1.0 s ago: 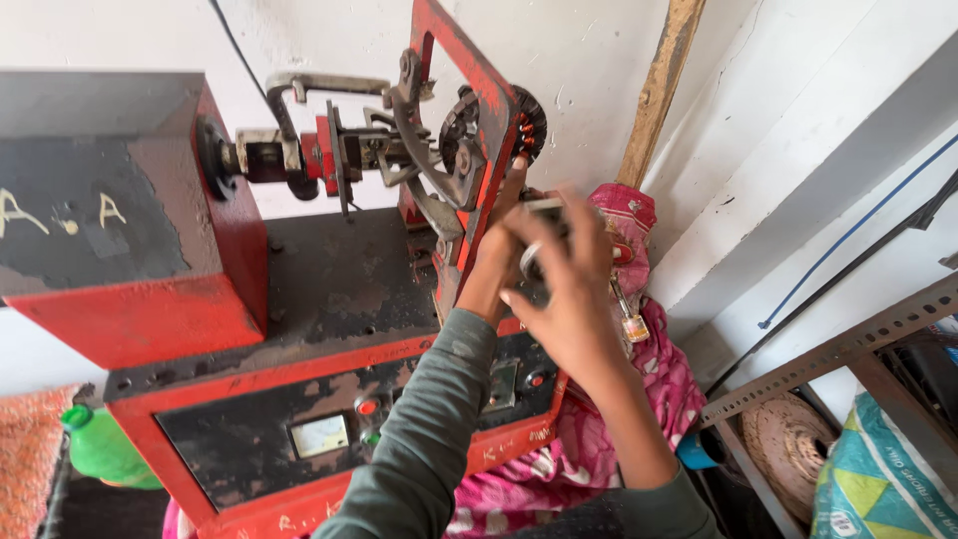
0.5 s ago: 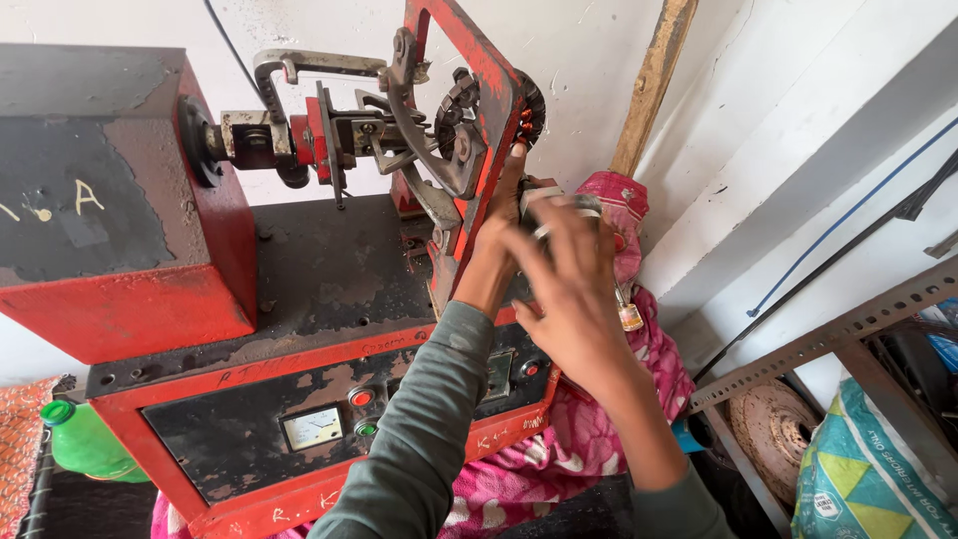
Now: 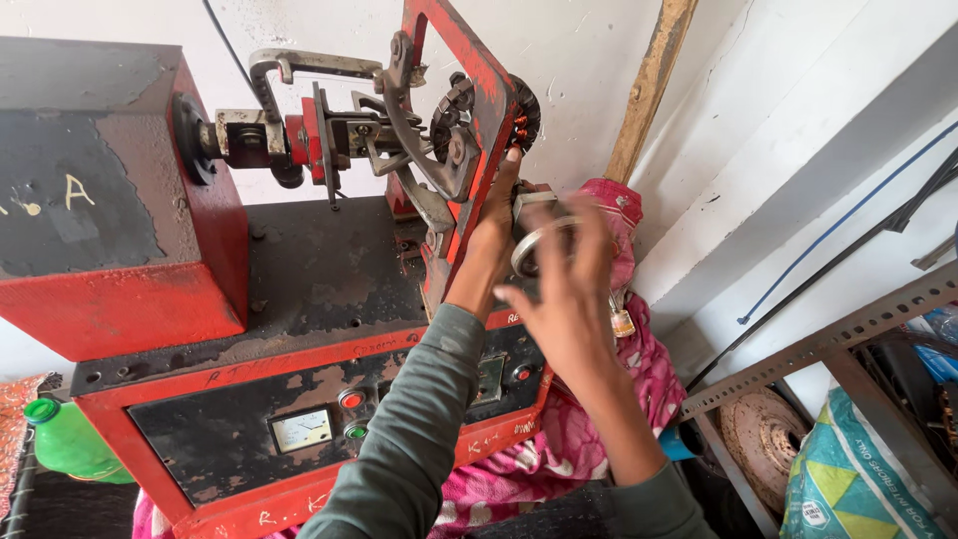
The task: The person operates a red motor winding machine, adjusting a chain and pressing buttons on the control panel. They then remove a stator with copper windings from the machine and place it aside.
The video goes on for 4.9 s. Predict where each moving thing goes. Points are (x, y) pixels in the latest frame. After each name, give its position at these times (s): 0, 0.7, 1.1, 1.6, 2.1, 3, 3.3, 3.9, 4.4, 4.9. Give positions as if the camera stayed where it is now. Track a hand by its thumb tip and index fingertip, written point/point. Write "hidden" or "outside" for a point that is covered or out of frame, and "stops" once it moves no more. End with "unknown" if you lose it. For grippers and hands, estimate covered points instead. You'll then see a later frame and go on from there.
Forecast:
stator with copper windings: (486, 124) (485, 125) (483, 133) (489, 138) (539, 172) (707, 94) (698, 149) (704, 198) (665, 229) (625, 207)
left hand: (516, 153)/(528, 185) (511, 152)/(513, 177) (488, 170)/(527, 189) (484, 189)/(499, 188) (494, 200)/(502, 199) (499, 249)/(498, 214) (541, 238)/(534, 203) (573, 224)/(586, 226) (543, 154)/(552, 168) (561, 128)/(553, 128)
right hand: (510, 285)/(551, 211) (513, 255)/(561, 195) (501, 243)/(566, 184) (515, 156)/(501, 182) (509, 184)/(493, 183) (642, 114)/(645, 115) (629, 182)/(630, 161) (583, 240)/(596, 216) (566, 239)/(562, 215) (717, 163)/(640, 145)

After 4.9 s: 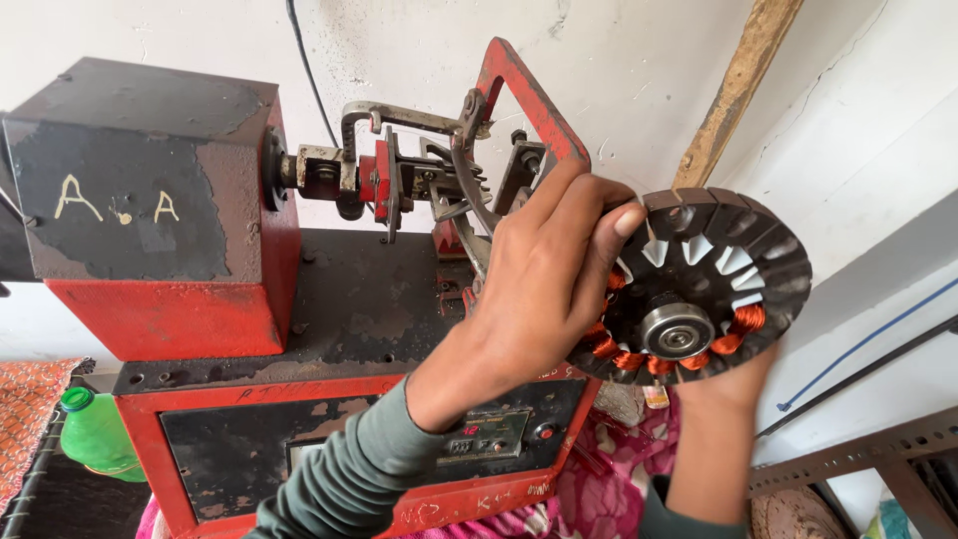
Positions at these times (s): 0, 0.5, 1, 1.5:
stator with copper windings: (687, 289) (660, 376) (729, 490) (744, 459)
left hand: (637, 210)/(627, 207) (631, 308)/(606, 286) (512, 303)/(510, 296) (446, 140)/(408, 91)
right hand: (786, 254)/(702, 224) (773, 386)/(697, 330) (806, 437)/(686, 388) (861, 430)/(768, 361)

